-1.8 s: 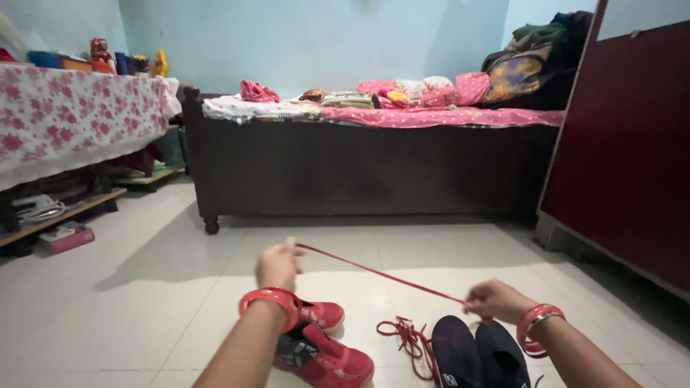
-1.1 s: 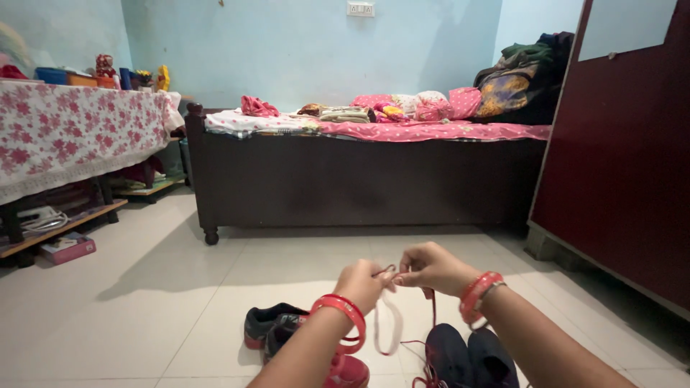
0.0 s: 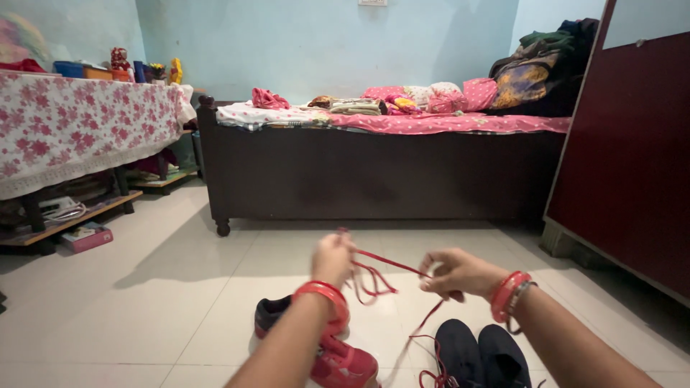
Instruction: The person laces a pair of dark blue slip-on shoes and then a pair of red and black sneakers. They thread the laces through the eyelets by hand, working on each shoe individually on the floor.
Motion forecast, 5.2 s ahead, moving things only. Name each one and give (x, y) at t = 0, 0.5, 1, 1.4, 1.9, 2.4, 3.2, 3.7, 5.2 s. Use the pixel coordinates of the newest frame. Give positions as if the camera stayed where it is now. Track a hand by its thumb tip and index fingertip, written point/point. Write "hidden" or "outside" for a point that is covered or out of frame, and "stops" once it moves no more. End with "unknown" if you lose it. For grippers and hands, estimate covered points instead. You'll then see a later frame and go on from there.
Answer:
red and black sneaker: (332, 361) (332, 361) (332, 361) (329, 367) (333, 382) (338, 387) (344, 374) (345, 374) (333, 373)
red shoelace: (383, 265) (382, 306) (392, 325) (401, 374) outside outside outside outside outside
left hand: (347, 237)/(352, 248) (374, 296)/(375, 299) (366, 316)/(381, 314) (330, 339)/(318, 329) (343, 364)/(328, 364) (337, 370)/(333, 373) (344, 355)/(348, 363) (339, 345)/(342, 355) (350, 353)/(347, 352)
right hand: (424, 286)/(424, 282) (447, 292)/(438, 263) (396, 331)/(384, 314) (377, 347)/(377, 348) (378, 358)/(376, 359) (379, 359)/(377, 359) (394, 359)/(389, 352) (386, 368)/(388, 367) (374, 368)/(376, 365)

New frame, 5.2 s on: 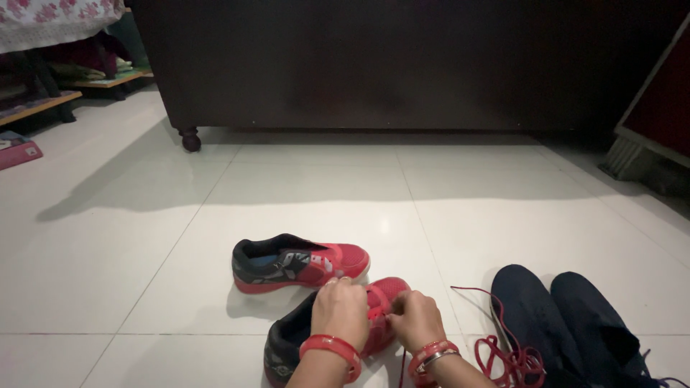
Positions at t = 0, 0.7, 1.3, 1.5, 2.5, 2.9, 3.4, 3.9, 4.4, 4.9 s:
red and black sneaker: (340, 330) (337, 332) (340, 334) (345, 336) (351, 345) (351, 348) (357, 346) stops
red shoelace: (404, 354) (395, 350) (399, 353) (386, 358) (384, 353) (390, 367) (367, 309) (363, 307) (362, 306) (376, 340)
left hand: (361, 303)/(356, 301) (371, 322)/(367, 314) (372, 302)/(363, 306) (352, 293)/(355, 285) (347, 297)/(343, 298) (349, 298)/(349, 301) (351, 300)/(354, 301) (351, 301)/(353, 303) (348, 312)/(356, 303) (347, 313)/(358, 302)
right hand: (390, 316)/(391, 312) (387, 318)/(388, 314) (399, 294)/(401, 295) (384, 302)/(388, 302) (371, 306)/(371, 300) (365, 313)/(374, 305) (370, 312)/(375, 312) (366, 307)/(373, 309) stops

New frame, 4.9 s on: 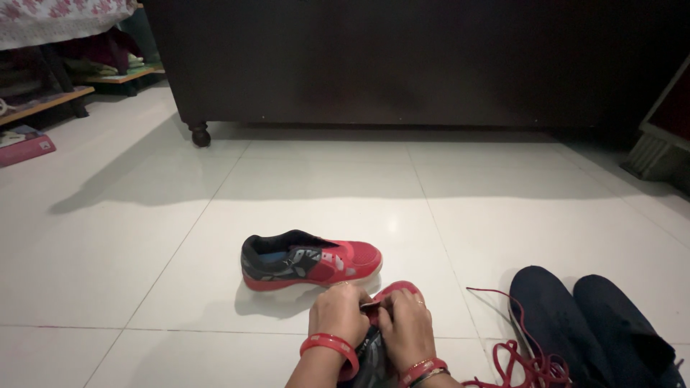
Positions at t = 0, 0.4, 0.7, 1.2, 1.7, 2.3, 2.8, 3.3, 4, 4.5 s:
red and black sneaker: (368, 345) (370, 345) (371, 344) (376, 338) (374, 338) (372, 316) (353, 327) (361, 332) (358, 328) (386, 318)
red shoelace: (387, 340) (401, 372) (404, 363) (436, 271) (425, 344) (437, 247) (420, 272) (401, 288) (452, 242) (454, 262)
left hand: (358, 312)/(369, 301) (357, 313)/(369, 301) (358, 307)/(366, 300) (370, 307)/(380, 304) (368, 297)/(380, 295) (359, 291)/(371, 283) (344, 293)/(361, 280) (357, 297)/(372, 288) (378, 329)/(369, 309) (381, 292)/(392, 289)
right hand: (381, 309)/(387, 305) (382, 300)/(385, 288) (380, 292)/(383, 290) (518, 220)/(514, 212) (412, 298)/(411, 290) (460, 243)/(457, 247) (491, 248)/(487, 252) (409, 299)/(410, 292) (497, 210)/(488, 210) (483, 224)/(466, 219)

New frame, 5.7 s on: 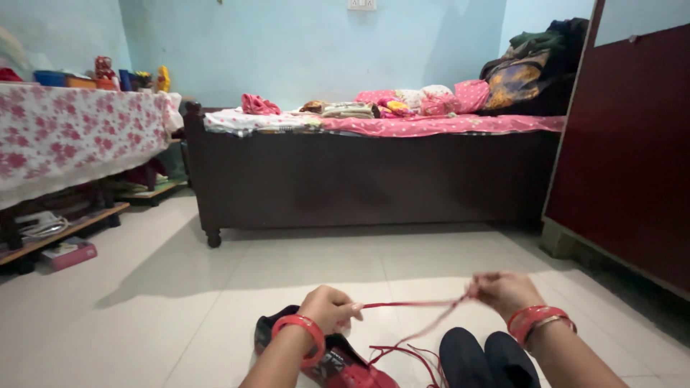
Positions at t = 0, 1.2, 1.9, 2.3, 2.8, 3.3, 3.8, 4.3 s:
red and black sneaker: (340, 364) (340, 364) (340, 364) (340, 364) (342, 379) stops
red shoelace: (415, 305) (408, 291) (384, 349) (379, 374) (406, 359) stops
left hand: (364, 305)/(360, 317) (389, 294)/(387, 300) (373, 348)/(364, 350) (374, 357)/(365, 350) outside outside outside outside/(362, 387)
right hand: (475, 279)/(471, 273) (435, 285)/(432, 294) (393, 345)/(387, 350) (379, 366)/(379, 364) (371, 378)/(373, 377) (380, 386)/(373, 385) (384, 387)/(375, 387) outside

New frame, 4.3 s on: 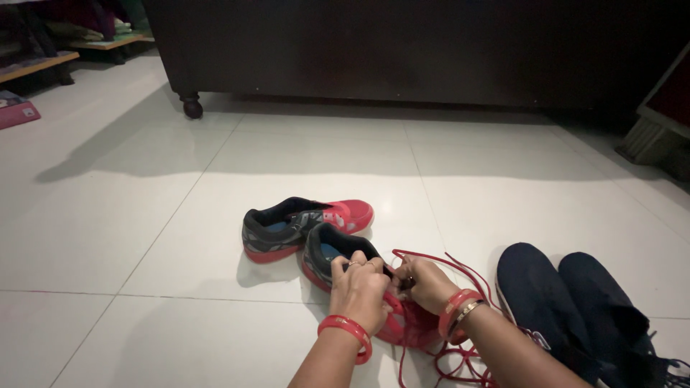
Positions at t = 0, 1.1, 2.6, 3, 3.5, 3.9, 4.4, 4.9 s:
red and black sneaker: (372, 293) (370, 293) (367, 288) (359, 280) (329, 275) stops
red shoelace: (442, 262) (446, 260) (452, 257) (453, 257) (442, 266) (425, 270) (420, 269) (411, 266)
left hand: (387, 309)/(385, 293) (390, 309)/(390, 294) (389, 301)/(389, 292) (390, 286)/(384, 281) (363, 268)/(356, 268) stops
right hand: (404, 296)/(401, 292) (406, 291)/(405, 286) (406, 290)/(410, 272) (402, 293)/(403, 280) (511, 276)/(499, 260) (443, 268)/(439, 248) (455, 279)/(429, 260) (437, 271)/(423, 251)

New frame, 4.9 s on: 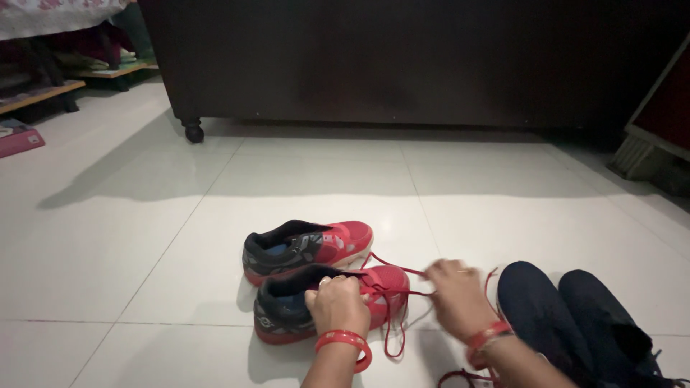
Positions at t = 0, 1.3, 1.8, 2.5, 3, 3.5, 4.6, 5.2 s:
red and black sneaker: (329, 302) (328, 301) (330, 303) (362, 328) (362, 322) (369, 332) (376, 337) (365, 328)
red shoelace: (410, 292) (407, 276) (419, 270) (440, 282) (440, 282) (444, 285) (437, 276) (471, 238)
left hand: (364, 294)/(357, 296) (363, 292)/(355, 292) (364, 298)/(356, 293) (339, 285)/(342, 279) (364, 286)/(354, 288) (372, 280)/(361, 299) (379, 299)/(366, 316) (453, 274)/(448, 248)
right hand: (436, 296)/(421, 275) (402, 289)/(387, 284) (451, 279)/(440, 259) (411, 316)/(419, 313) (405, 310)/(414, 297) (412, 307)/(395, 283) (445, 263)/(443, 268) (479, 187)/(466, 187)

